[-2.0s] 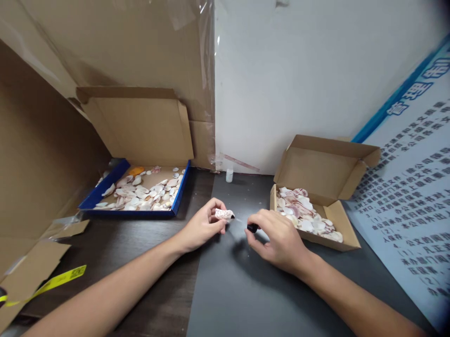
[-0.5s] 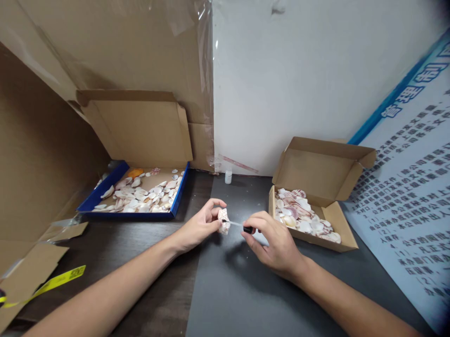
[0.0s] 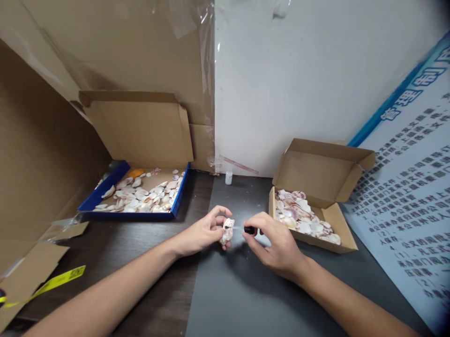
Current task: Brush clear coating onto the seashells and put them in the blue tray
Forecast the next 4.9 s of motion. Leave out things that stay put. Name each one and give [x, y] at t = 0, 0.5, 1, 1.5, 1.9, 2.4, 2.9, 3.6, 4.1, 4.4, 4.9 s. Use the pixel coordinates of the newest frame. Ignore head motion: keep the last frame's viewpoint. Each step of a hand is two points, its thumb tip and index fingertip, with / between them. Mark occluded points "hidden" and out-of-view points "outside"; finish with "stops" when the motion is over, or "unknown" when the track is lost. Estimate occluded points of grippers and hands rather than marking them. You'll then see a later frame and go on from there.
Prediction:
white and pink speckled seashell: [227, 230] [229, 227] [228, 226] [231, 231] [230, 224] [229, 221] [227, 221] [224, 222] [225, 219] stops
small coating brush with black cap handle: [247, 229] [250, 231] [250, 228] [249, 226] [249, 222] [250, 218] [249, 222] stops
left hand: [234, 231]/[231, 219] [235, 230]/[238, 223] [237, 232]/[239, 224] [235, 232]/[234, 220] [233, 227]/[231, 215] [233, 223]/[230, 214] [233, 222]/[225, 216] [233, 231]/[223, 220] [233, 223]/[223, 217] stops
right hand: [247, 233]/[244, 227] [249, 234]/[245, 230] [250, 232]/[244, 227] [249, 231]/[248, 225] [250, 227]/[246, 223] [249, 224]/[246, 220] [248, 226]/[247, 223] [248, 227]/[246, 224] [250, 227]/[248, 224] stops

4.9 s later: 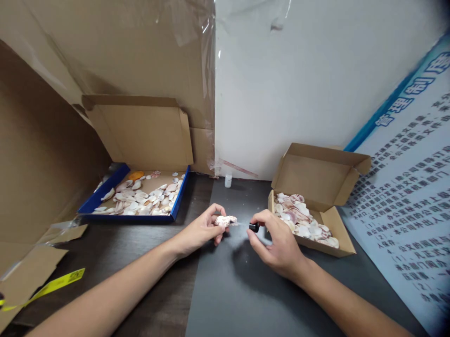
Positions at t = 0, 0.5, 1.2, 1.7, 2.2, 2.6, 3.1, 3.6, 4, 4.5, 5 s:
white and pink speckled seashell: [225, 221] [225, 222] [229, 227] [230, 224] [229, 229] [228, 227] [228, 227] [227, 226] [225, 228] [227, 226] [226, 222]
left hand: [232, 226]/[224, 218] [232, 229]/[227, 220] [234, 230]/[234, 224] [232, 229]/[229, 218] [234, 229]/[231, 228] [232, 227]/[229, 225] stops
right hand: [251, 230]/[251, 226] [250, 231]/[249, 228] [249, 231]/[248, 229] [249, 234]/[247, 226] [249, 232]/[250, 228] [248, 231]/[249, 228] [249, 230]/[248, 226] [249, 229]/[247, 226] [249, 229]/[246, 225] [248, 233]/[243, 230] [247, 235]/[244, 232]

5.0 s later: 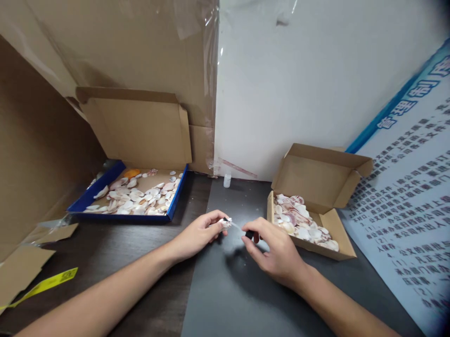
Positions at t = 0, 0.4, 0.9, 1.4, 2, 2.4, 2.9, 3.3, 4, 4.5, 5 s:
left hand: [230, 222]/[230, 225] [228, 226]/[228, 218] [227, 228]/[218, 219] [221, 220]/[215, 221] [229, 220]/[226, 218] [230, 227]/[227, 225] [231, 227]/[224, 226] [230, 226]/[222, 225] [227, 224]/[218, 221] [226, 223]/[220, 221] [227, 223]/[222, 220]

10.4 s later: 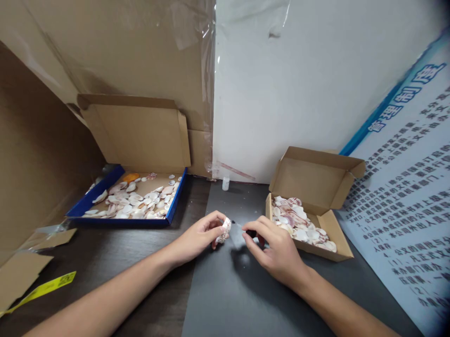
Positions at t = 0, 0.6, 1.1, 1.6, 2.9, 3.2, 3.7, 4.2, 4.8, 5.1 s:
small coating brush with black cap handle: [248, 231] [248, 232] [248, 232] [247, 233] [245, 238] [245, 237] [248, 231] [247, 235] [248, 242] [246, 244]
right hand: [247, 235]/[243, 234] [247, 236]/[241, 232] [248, 235]/[242, 231] [247, 239]/[240, 229] [245, 244]/[241, 238] [246, 242]/[242, 239] [249, 236]/[246, 232] [247, 239]/[243, 235] [247, 246]/[245, 247] [245, 249]/[243, 249]

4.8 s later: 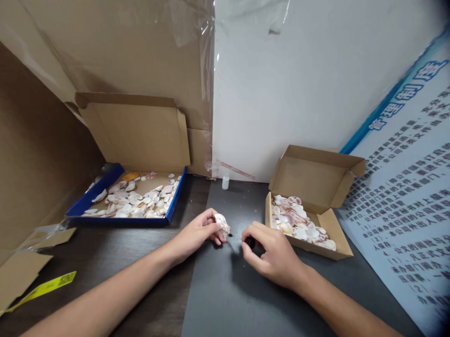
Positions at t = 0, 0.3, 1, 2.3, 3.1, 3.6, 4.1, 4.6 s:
right hand: [247, 245]/[245, 246] [245, 248]/[243, 248] [248, 237]/[249, 237] [244, 244]/[241, 242] [244, 244]/[241, 242] [244, 245]/[240, 242] [244, 243]/[239, 240] [243, 245]/[241, 245]

